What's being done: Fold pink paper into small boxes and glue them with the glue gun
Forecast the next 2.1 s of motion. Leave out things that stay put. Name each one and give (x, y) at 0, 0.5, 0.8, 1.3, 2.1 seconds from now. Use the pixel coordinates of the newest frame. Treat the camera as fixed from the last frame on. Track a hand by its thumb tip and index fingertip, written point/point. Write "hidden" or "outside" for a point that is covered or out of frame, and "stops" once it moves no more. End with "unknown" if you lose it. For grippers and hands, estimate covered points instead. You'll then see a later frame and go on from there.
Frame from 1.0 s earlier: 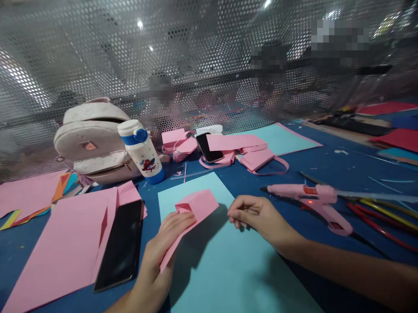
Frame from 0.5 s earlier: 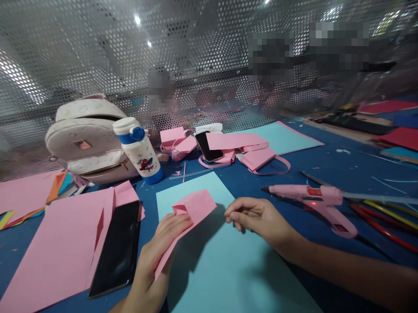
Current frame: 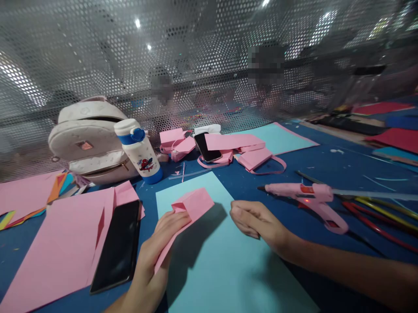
partly folded pink paper box: (190, 210) (191, 213) (190, 216) (193, 219) (207, 238)
left hand: (174, 240)/(188, 222) (175, 245)/(189, 225) (176, 244)/(193, 228) (179, 252)/(196, 233) (188, 256)/(209, 255)
right hand: (232, 208)/(247, 226) (223, 236)/(221, 235) (228, 245)/(243, 249) outside (236, 259)/(227, 246)

